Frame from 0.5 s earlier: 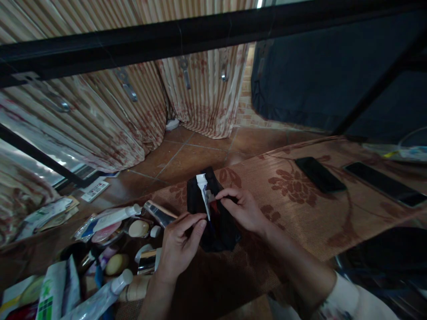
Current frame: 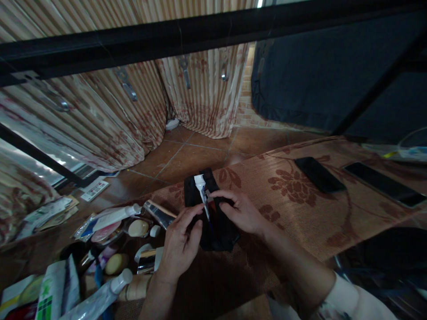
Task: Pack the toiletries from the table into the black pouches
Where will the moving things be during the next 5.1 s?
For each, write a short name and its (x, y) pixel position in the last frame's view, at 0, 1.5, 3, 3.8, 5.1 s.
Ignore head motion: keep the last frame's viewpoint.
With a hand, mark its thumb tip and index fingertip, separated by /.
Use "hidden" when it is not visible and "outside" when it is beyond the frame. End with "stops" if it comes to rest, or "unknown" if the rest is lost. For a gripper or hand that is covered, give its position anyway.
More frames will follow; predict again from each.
white bottle with gold cap: (159, 258) (159, 258) (159, 258) (173, 262) (172, 236)
left hand: (199, 224)/(206, 207) (203, 222)/(207, 213) (154, 223)/(155, 215) (178, 226)/(177, 213) (185, 233)/(183, 220)

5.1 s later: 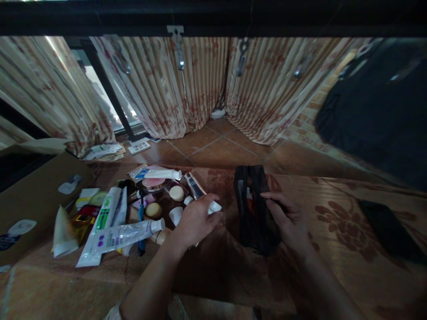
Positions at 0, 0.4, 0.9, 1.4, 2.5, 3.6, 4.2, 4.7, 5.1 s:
white bottle with gold cap: (212, 209) (218, 209) (216, 212) (221, 214) (225, 209) (221, 208) (219, 210) (219, 219) (219, 224)
left hand: (219, 213)/(220, 201) (223, 212)/(225, 203) (219, 202)/(219, 193) (220, 215)/(224, 205) (233, 204)/(232, 200) (226, 201)/(226, 200) (230, 207)/(225, 206) (233, 208)/(228, 206) (236, 206)/(231, 208)

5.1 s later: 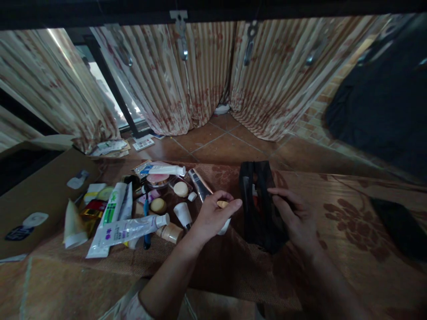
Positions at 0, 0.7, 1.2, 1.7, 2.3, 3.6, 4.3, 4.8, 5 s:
white bottle with gold cap: (223, 220) (225, 215) (226, 213) (227, 213) (227, 212) (233, 212) stops
left hand: (240, 202)/(235, 204) (230, 224)/(247, 210) (234, 218)/(244, 212) (245, 219)/(244, 213) (248, 215)/(244, 211) (243, 223)/(238, 215) stops

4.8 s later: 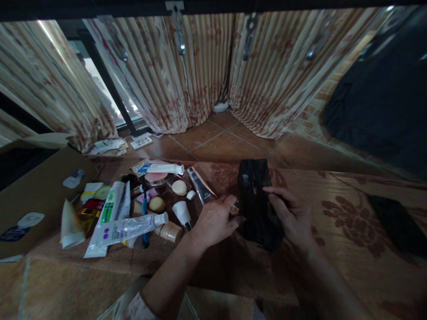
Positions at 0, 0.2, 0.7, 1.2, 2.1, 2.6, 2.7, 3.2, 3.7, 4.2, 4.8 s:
left hand: (240, 218)/(236, 212) (240, 219)/(236, 212) (239, 219)/(236, 211) (239, 219)/(235, 213) (239, 219)/(235, 213) (239, 219)/(234, 213) (239, 219)/(234, 213) (239, 220)/(234, 214) (239, 218)/(234, 214) (237, 215)/(235, 207) (238, 207)/(236, 186)

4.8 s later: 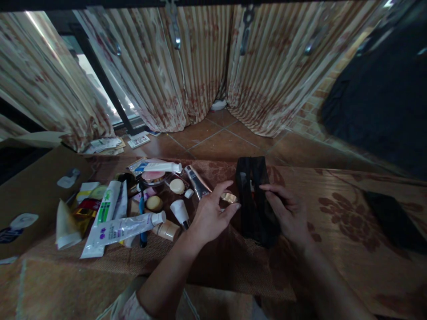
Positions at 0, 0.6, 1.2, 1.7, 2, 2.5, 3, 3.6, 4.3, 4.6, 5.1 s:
left hand: (236, 205)/(234, 184) (233, 207)/(242, 191) (228, 207)/(238, 206) (232, 207)/(236, 205) (236, 205)/(236, 205) (232, 214)/(233, 215) (233, 214)/(233, 216) (229, 213)/(230, 214) unknown

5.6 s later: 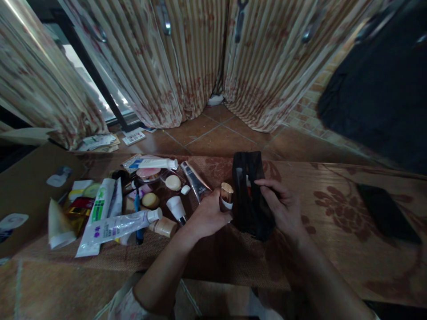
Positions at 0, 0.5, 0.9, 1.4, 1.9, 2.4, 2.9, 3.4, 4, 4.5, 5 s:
white bottle with gold cap: (227, 202) (227, 202) (227, 202) (227, 202) (227, 202) (227, 202) (227, 202) (226, 200) (215, 192) stops
left hand: (233, 215)/(233, 203) (233, 215)/(232, 203) (232, 215)/(232, 203) (233, 215)/(232, 203) (234, 215)/(233, 202) (232, 215)/(232, 203) (233, 215)/(233, 203) (231, 211)/(230, 201) (224, 188)/(219, 192) (211, 177)/(219, 185) (209, 175)/(219, 185)

